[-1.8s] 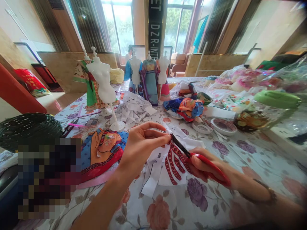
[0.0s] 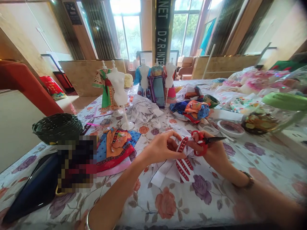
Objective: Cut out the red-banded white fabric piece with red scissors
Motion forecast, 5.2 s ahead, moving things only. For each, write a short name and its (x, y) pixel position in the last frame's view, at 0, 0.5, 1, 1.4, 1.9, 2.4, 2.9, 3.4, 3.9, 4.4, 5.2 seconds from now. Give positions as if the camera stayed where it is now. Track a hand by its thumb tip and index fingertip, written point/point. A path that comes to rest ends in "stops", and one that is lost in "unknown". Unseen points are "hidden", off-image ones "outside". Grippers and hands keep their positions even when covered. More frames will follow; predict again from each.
red-handled scissors: (203, 142) (201, 144) (199, 143) (200, 143) (210, 143) (199, 160) (193, 162) (195, 160) (196, 161) (196, 161) (194, 164)
white fabric sheet with red bands: (181, 162) (173, 143) (176, 142) (179, 142) (188, 141) stops
left hand: (188, 158)/(182, 144) (165, 127)/(167, 126) (166, 135)/(169, 132) (173, 133)/(175, 134) (172, 134)/(172, 138) (174, 135)/(176, 138) (174, 135)/(172, 140) (176, 135)/(174, 141) (176, 136)/(175, 140) (176, 136)/(174, 142) (177, 137)/(173, 145)
right hand: (185, 143)/(196, 144) (184, 145)/(194, 147) (184, 143)/(192, 145) (185, 142)/(194, 146) (193, 143)/(200, 146) (198, 157)/(199, 175) (187, 157)/(194, 176) (190, 152)/(200, 173) (193, 155)/(205, 176) (194, 155)/(207, 177) (193, 157)/(203, 181)

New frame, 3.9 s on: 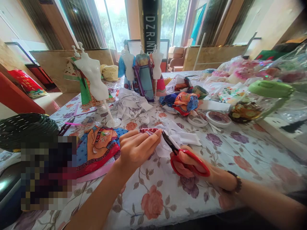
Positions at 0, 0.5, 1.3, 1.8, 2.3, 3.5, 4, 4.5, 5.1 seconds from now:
red-handled scissors: (182, 158) (182, 158) (181, 161) (180, 163) (177, 163) (179, 165) (178, 164) (179, 163) (177, 161)
small red patterned fabric strip: (150, 131) (150, 131) (149, 133) (150, 134) (150, 135) (150, 136) (150, 135) (155, 128) (155, 127)
left hand: (161, 133)/(160, 138) (161, 133)/(159, 140) (162, 134)/(158, 143) (161, 134)/(158, 146) (161, 135)/(159, 145) (161, 135)/(158, 147) (161, 135)/(159, 143) (158, 132)/(164, 132) (158, 126)/(159, 125)
right hand: (178, 153)/(191, 173) (178, 153)/(193, 173) (178, 155)/(189, 177) (177, 158)/(183, 179) (172, 155)/(181, 178) (172, 155)/(180, 180) (175, 155)/(179, 179) (176, 150)/(175, 177) (171, 149)/(178, 177)

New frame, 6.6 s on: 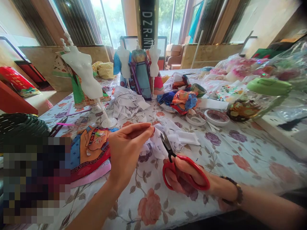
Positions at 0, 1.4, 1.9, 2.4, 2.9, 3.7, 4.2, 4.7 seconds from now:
small red patterned fabric strip: (150, 128) (144, 134) (144, 135) (144, 135) (143, 135) stops
left hand: (154, 128)/(152, 124) (158, 128)/(154, 127) (158, 129)/(155, 128) (160, 129)/(155, 128) (160, 129)/(155, 128) (160, 132)/(156, 131) stops
right hand: (168, 159)/(182, 186) (169, 156)/(182, 182) (169, 156)/(184, 181) (167, 156)/(182, 181) (166, 156)/(183, 180) (168, 156)/(183, 179) (165, 163)/(183, 179) (165, 167)/(183, 180)

